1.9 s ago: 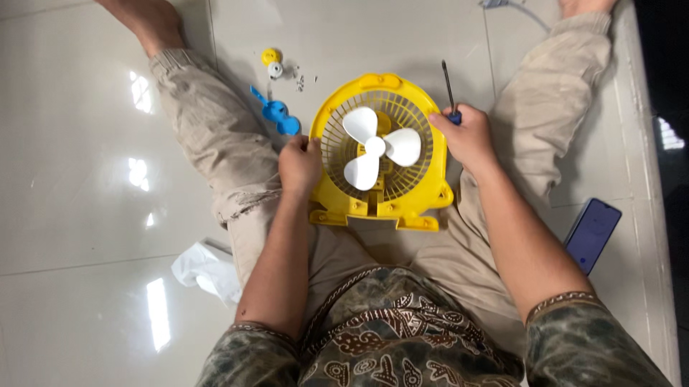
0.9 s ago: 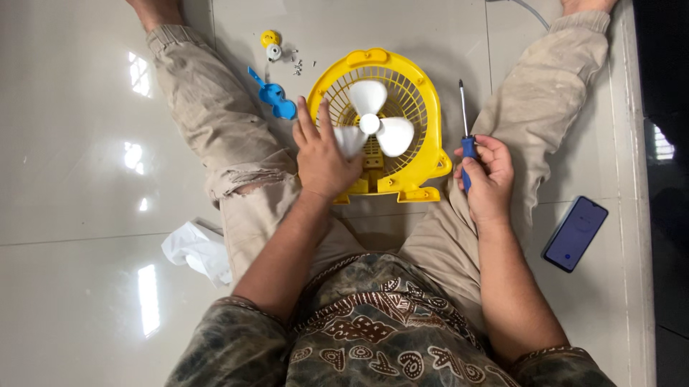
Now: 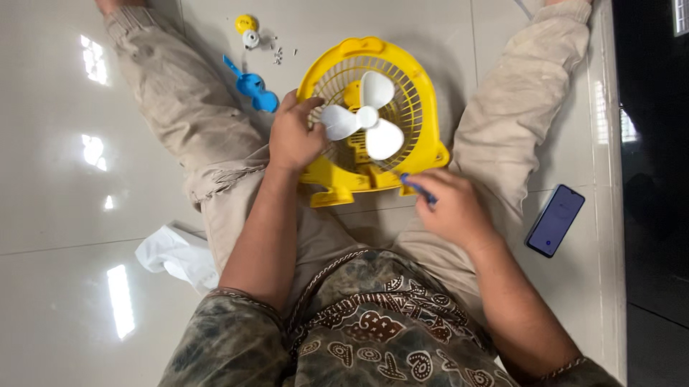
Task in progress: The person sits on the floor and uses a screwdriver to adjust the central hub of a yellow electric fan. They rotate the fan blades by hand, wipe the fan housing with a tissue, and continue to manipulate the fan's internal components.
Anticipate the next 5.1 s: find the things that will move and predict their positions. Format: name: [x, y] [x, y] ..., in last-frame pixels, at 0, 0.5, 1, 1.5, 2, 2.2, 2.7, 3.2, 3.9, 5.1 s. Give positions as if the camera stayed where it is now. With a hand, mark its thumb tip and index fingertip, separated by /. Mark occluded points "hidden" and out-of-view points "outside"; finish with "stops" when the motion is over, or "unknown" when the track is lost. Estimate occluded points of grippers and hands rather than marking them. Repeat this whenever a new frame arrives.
yellow fan with white blades: [369, 120] [369, 119] [373, 120] [371, 117] [363, 108] [362, 108] [360, 107] [362, 105] [366, 110] [372, 109]
blue-handled screwdriver: [409, 182] [402, 170] [417, 166] [394, 151] [379, 137] [376, 138] [372, 144] [383, 137] [389, 144] [389, 138]
left hand: [319, 126]/[321, 100] [328, 125]/[327, 97] [341, 126]/[334, 107] [315, 120]/[324, 90] [309, 118]/[311, 84] [307, 117]/[309, 83] [306, 116]/[307, 83] [310, 117]/[309, 83] [310, 121]/[312, 85] [314, 113]/[299, 80]
right hand: [421, 195]/[408, 177] [414, 184]/[411, 166] [426, 177]/[430, 160] [400, 155]/[399, 146] [378, 120]/[396, 125] [376, 128]/[391, 126] [376, 153]/[357, 129] [394, 119]/[427, 140] [386, 140]/[413, 140] [392, 141]/[412, 128]

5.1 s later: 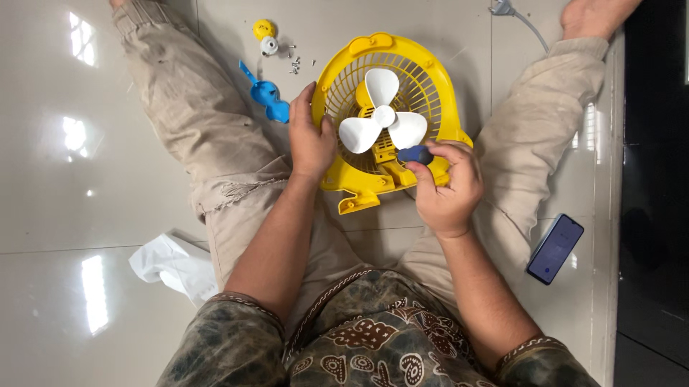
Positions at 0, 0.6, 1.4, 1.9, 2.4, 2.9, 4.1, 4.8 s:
blue-handled screwdriver: [407, 155] [412, 153] [418, 150] [419, 147] [417, 150] [415, 148] [416, 160] [421, 148]
left hand: [324, 118]/[312, 83] [326, 117]/[311, 82] [326, 117]/[312, 81] [325, 117]/[311, 80] [326, 118]/[312, 82] [326, 118]/[311, 82] [337, 132]/[317, 96] [341, 145]/[332, 124]
right hand: [409, 157]/[433, 147] [410, 149]/[435, 145] [400, 161]/[434, 146] [424, 153]/[435, 145] [422, 152]/[431, 142] [416, 146]/[429, 136] [418, 161]/[428, 150] [412, 143]/[427, 137]

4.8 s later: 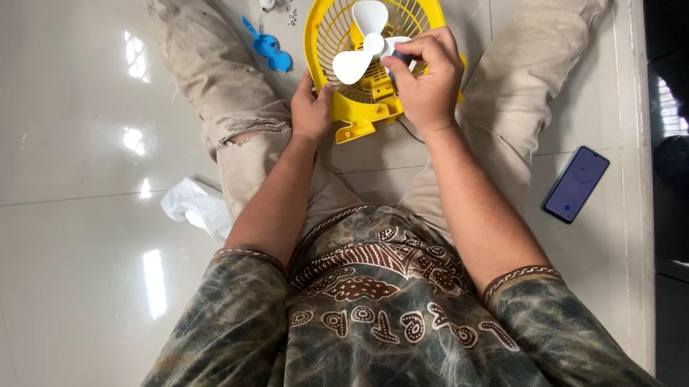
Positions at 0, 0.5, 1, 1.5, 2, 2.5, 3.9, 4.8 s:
yellow fan with white blades: [377, 52] [384, 36] [383, 57] [384, 41] [383, 29] [390, 25] stops
blue-handled screwdriver: [396, 60] [409, 50] [402, 64] [417, 49] [415, 38] [409, 35] [415, 29] [413, 42]
left hand: [330, 84]/[321, 64] [333, 73]/[322, 49] [336, 95]/[326, 62] [337, 83]/[325, 57] [337, 77]/[326, 50] [343, 75]/[329, 42] stops
right hand: [387, 56]/[400, 46] [408, 48]/[413, 31] [406, 60]/[405, 45] [413, 52]/[428, 32] [400, 44]/[428, 25] [408, 32]/[429, 10] [415, 38]/[422, 10] [429, 41]/[438, 24]

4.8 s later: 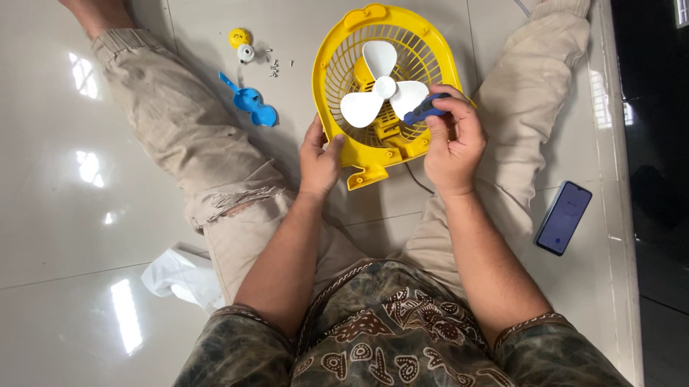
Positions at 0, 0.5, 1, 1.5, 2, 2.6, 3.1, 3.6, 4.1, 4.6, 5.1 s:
blue-handled screwdriver: [415, 116] [406, 116] [399, 123] [399, 117] [387, 125] [400, 122] [399, 123] [400, 114] [394, 116] [395, 121] [402, 117]
right hand: [429, 114]/[438, 102] [389, 119]/[420, 106] [403, 122]/[414, 107] [383, 116]/[404, 107] [378, 127]/[387, 117] [405, 121]/[410, 108] [402, 119]/[409, 110] [390, 114]/[413, 105] [398, 114]/[408, 104] [403, 121]/[408, 115] [415, 104]/[421, 93]

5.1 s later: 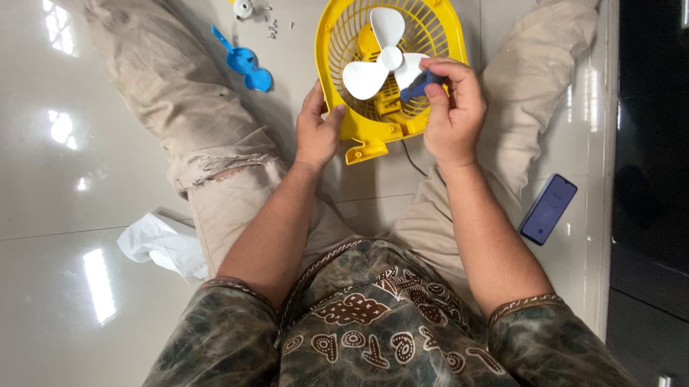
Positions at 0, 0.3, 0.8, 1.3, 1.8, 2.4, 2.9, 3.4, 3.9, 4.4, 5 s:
right hand: [426, 80]/[433, 68] [397, 88]/[426, 76] [400, 92]/[427, 79] [424, 88]/[435, 72] [410, 87]/[429, 68] [404, 93]/[423, 82] [399, 89]/[428, 80] [392, 97]/[423, 84] [397, 101]/[418, 86] [401, 94]/[429, 80] [406, 95]/[429, 88]

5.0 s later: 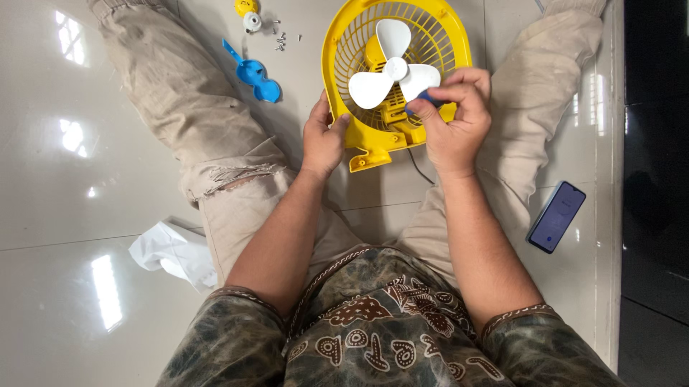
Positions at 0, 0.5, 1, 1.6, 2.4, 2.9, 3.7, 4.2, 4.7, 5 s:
yellow fan with white blades: [396, 74] [398, 73] [397, 74] [398, 74] [399, 75] [397, 82] [380, 83] [396, 79] [400, 102] [401, 101]
blue-handled screwdriver: [416, 105] [416, 100] [414, 108] [414, 103] [416, 105] [475, 102] [493, 110] [439, 103] [416, 105] [412, 105]
left hand: [345, 116]/[333, 84] [346, 116]/[332, 84] [346, 117]/[333, 84] [345, 117]/[331, 86] [347, 119]/[335, 87] [353, 118]/[334, 70] [342, 122]/[339, 78] [347, 96]/[304, 44] [336, 108]/[320, 109] [334, 112]/[318, 114]
right hand: [410, 101]/[432, 94] [403, 104]/[431, 90] [398, 116]/[434, 99] [419, 108]/[435, 92] [420, 107]/[434, 90] [539, 97]/[562, 80] [547, 106]/[557, 91] [490, 100]/[512, 84] [442, 107]/[455, 92] [424, 112]/[437, 104]

